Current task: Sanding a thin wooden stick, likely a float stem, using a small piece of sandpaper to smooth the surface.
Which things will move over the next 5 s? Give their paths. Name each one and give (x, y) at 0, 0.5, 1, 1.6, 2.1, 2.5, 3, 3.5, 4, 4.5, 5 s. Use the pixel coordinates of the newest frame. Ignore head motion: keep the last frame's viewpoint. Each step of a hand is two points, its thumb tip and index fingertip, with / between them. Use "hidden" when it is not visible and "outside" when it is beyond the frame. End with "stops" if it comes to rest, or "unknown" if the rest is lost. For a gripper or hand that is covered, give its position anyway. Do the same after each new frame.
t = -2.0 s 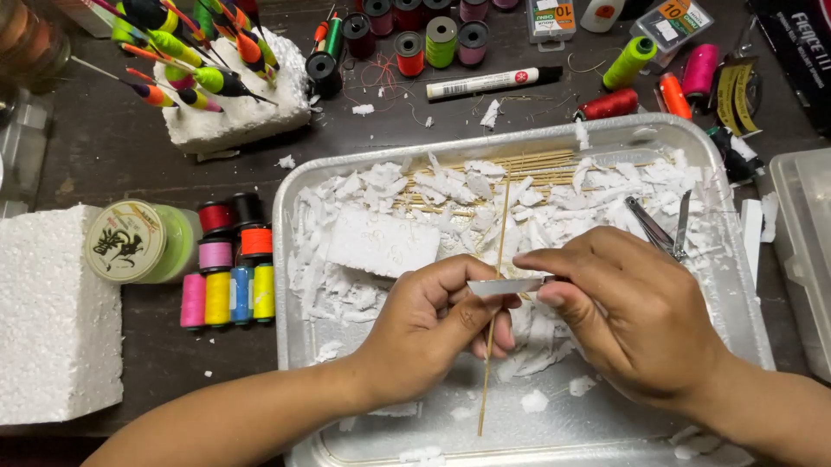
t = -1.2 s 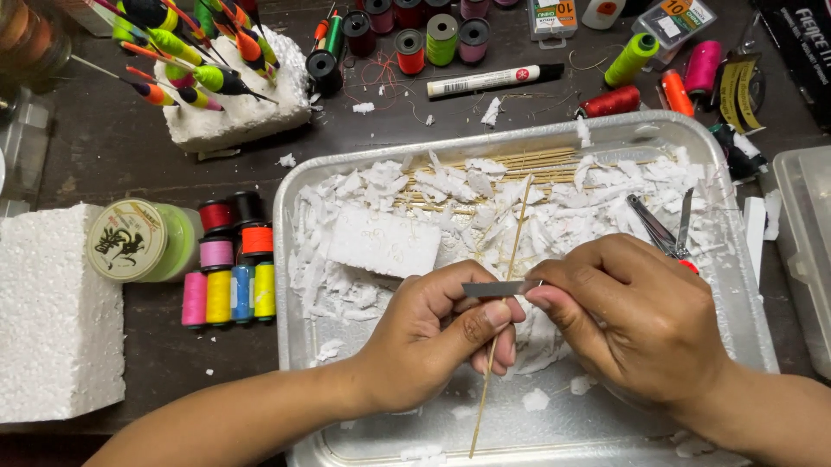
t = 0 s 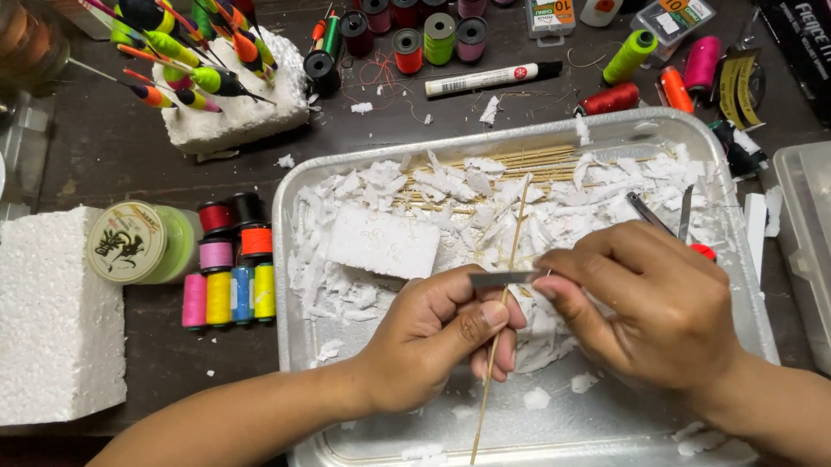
thin wooden stick: (500, 318) (495, 321) (507, 321) (518, 328) (514, 343) (509, 342) (509, 336) (502, 322) (500, 330) (499, 333) (503, 336)
red-handled craft knife: (549, 275) (542, 282) (612, 237) (595, 235) (591, 242) (582, 250) (612, 224) (549, 266) (547, 280) (549, 282) (578, 246)
left hand: (503, 311)/(518, 323) (498, 308)/(513, 332) (511, 315)/(526, 298) (493, 280)/(505, 287) (520, 316)/(522, 312) (518, 312)/(516, 319) (517, 313)/(526, 296) (506, 299)/(485, 289) (511, 313)/(489, 302) (509, 314)/(492, 302) (514, 324)/(505, 308)
right hand: (545, 280)/(547, 265) (537, 288)/(539, 276) (626, 222)/(572, 245) (535, 260)/(534, 266) (537, 261)/(520, 261) (531, 269)/(517, 276) (636, 202)/(549, 166) (547, 275)/(566, 268) (547, 290)/(564, 285) (549, 288)/(567, 292) (569, 250)/(587, 263)

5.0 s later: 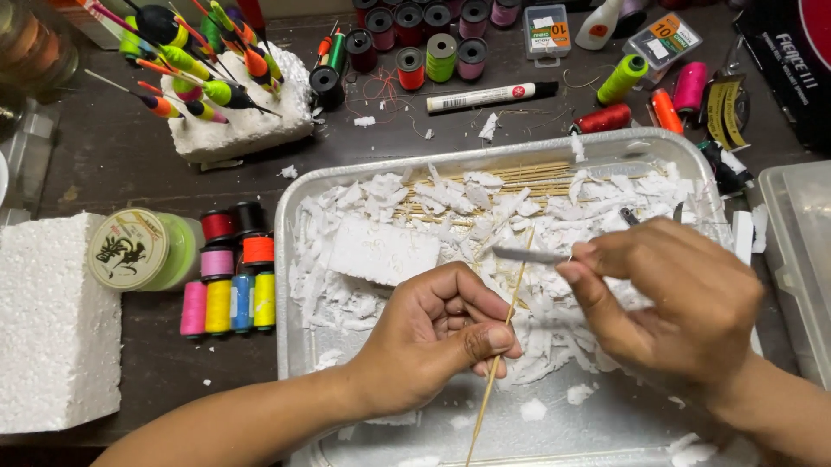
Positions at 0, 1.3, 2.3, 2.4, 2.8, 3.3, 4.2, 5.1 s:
red-handled craft knife: (573, 261) (541, 290) (570, 259) (562, 269) (548, 291) (568, 260) (541, 304) (547, 290)
left hand: (511, 336)/(502, 320) (497, 317)/(495, 316) (500, 327)/(505, 327) (498, 323)/(507, 324) (496, 321)/(502, 322) (497, 322)/(503, 326) (500, 328)/(487, 328) (498, 325)/(475, 326)
right hand: (564, 265)/(581, 277) (536, 299)/(564, 306) (564, 257)/(583, 272) (558, 274)/(580, 282) (544, 296)/(570, 306) (562, 257)/(578, 272) (535, 311)/(563, 318) (543, 297)/(574, 308)

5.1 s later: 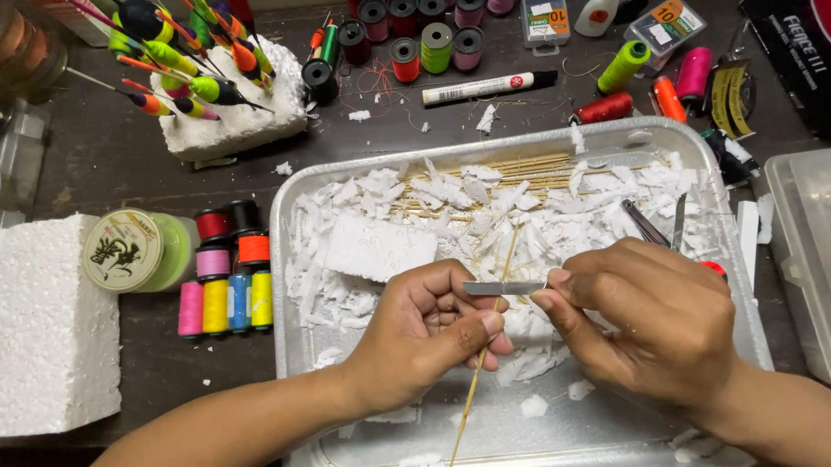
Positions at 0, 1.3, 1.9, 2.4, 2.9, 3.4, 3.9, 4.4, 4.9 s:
red-handled craft knife: (547, 287) (550, 285) (574, 254) (552, 290) (559, 275) (576, 250) (546, 290) (543, 300) (546, 297)
left hand: (498, 322)/(474, 323) (501, 332)/(474, 327) (503, 334)/(491, 328) (502, 334)/(468, 328) (505, 339)/(482, 333) (506, 338)/(490, 332) (501, 327)/(465, 319) (505, 332)/(478, 330) (506, 335)/(477, 330)
right hand: (543, 294)/(575, 304) (548, 289)/(580, 306) (566, 252)/(589, 267) (546, 299)/(576, 309) (554, 281)/(586, 297) (570, 249)/(594, 267) (542, 295)/(577, 311) (541, 308)/(567, 315) (542, 305)/(576, 317)

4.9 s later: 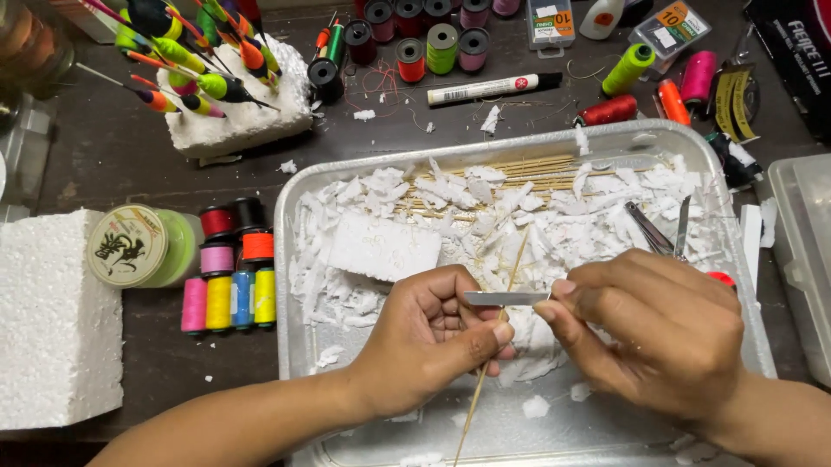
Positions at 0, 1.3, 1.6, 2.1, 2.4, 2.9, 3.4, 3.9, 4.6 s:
thin wooden stick: (491, 348) (486, 348) (485, 349) (493, 349) (493, 348) (493, 353) (496, 346) (492, 350) (514, 365)
red-handled craft knife: (551, 298) (555, 286) (559, 290) (566, 277) (567, 279) (599, 236) (549, 302) (571, 264) (614, 260)
left hand: (510, 335)/(480, 331) (499, 318)/(489, 321) (501, 322)/(480, 323) (504, 324)/(499, 326) (501, 323)/(502, 327) (505, 326)/(503, 333) (501, 318)/(502, 325) (502, 317)/(503, 327) (523, 341)/(526, 349)
right hand: (547, 305)/(580, 318) (553, 292)/(587, 308) (553, 295)/(584, 309) (559, 285)/(586, 302) (559, 285)/(594, 305) (595, 236)/(621, 263) (543, 309)/(569, 309) (561, 265)/(588, 280) (554, 272)/(535, 268)

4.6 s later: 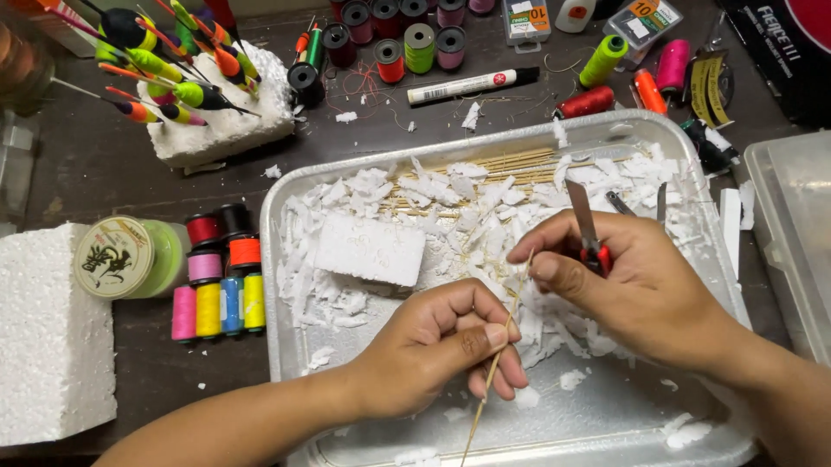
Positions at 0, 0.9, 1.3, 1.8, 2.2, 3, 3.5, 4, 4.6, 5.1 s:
thin wooden stick: (497, 355) (487, 334) (476, 331) (483, 336) (483, 337) (481, 338) (482, 341) (481, 346) (479, 334) (483, 337)
red-handled craft knife: (591, 248) (568, 229) (527, 280) (550, 254) (548, 261) (549, 260) (546, 271) (573, 217) (529, 285) (554, 250)
left hand: (505, 331)/(509, 340) (497, 314)/(500, 318) (487, 306)/(484, 314) (492, 326)/(485, 334) (490, 326)/(489, 333) (491, 327)/(485, 334) (494, 332)/(491, 339) (495, 332)/(489, 340) (492, 321)/(482, 326) (491, 322)/(494, 332)
right hand: (533, 263)/(515, 259) (576, 226)/(538, 189) (517, 283)/(544, 282) (540, 261)/(571, 267) (538, 270)/(567, 270) (539, 269)/(572, 274) (538, 277)/(569, 283) (565, 217)/(591, 233) (519, 289)/(553, 294) (542, 252)/(574, 262)

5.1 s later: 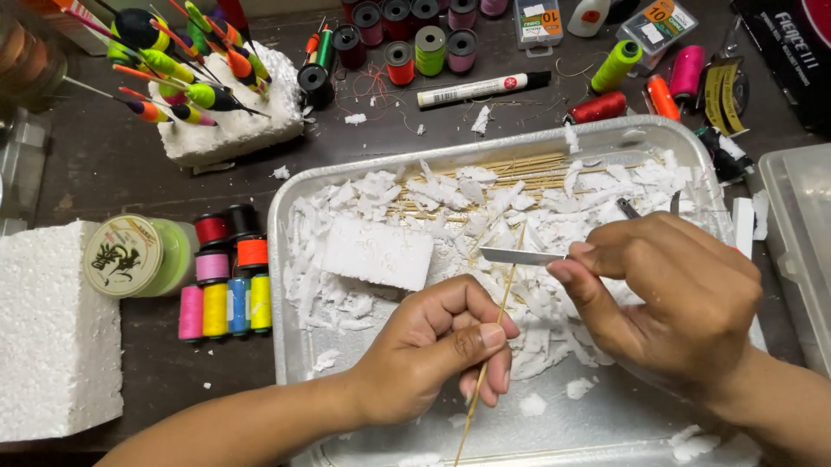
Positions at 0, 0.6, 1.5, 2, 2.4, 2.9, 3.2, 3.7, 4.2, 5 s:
red-handled craft knife: (566, 259) (582, 248) (562, 282) (575, 258) (570, 265) (550, 304) (543, 284) (564, 248) (590, 256) (632, 234)
left hand: (501, 330)/(503, 340) (502, 335)/(507, 345) (498, 336)/(510, 348) (502, 346)/(511, 358) (500, 339)/(512, 354) (501, 340)/(512, 349) (495, 324)/(502, 330) (506, 340)/(504, 344) (511, 336)/(496, 330) (508, 333)/(497, 329)
right hand: (555, 261)/(586, 271) (577, 244)/(604, 262) (553, 286)/(586, 296) (578, 268)/(597, 283) (564, 269)/(594, 280) (541, 310)/(575, 312) (532, 286)/(566, 293) (564, 254)/(582, 263) (595, 246)/(594, 265) (629, 219)/(629, 231)

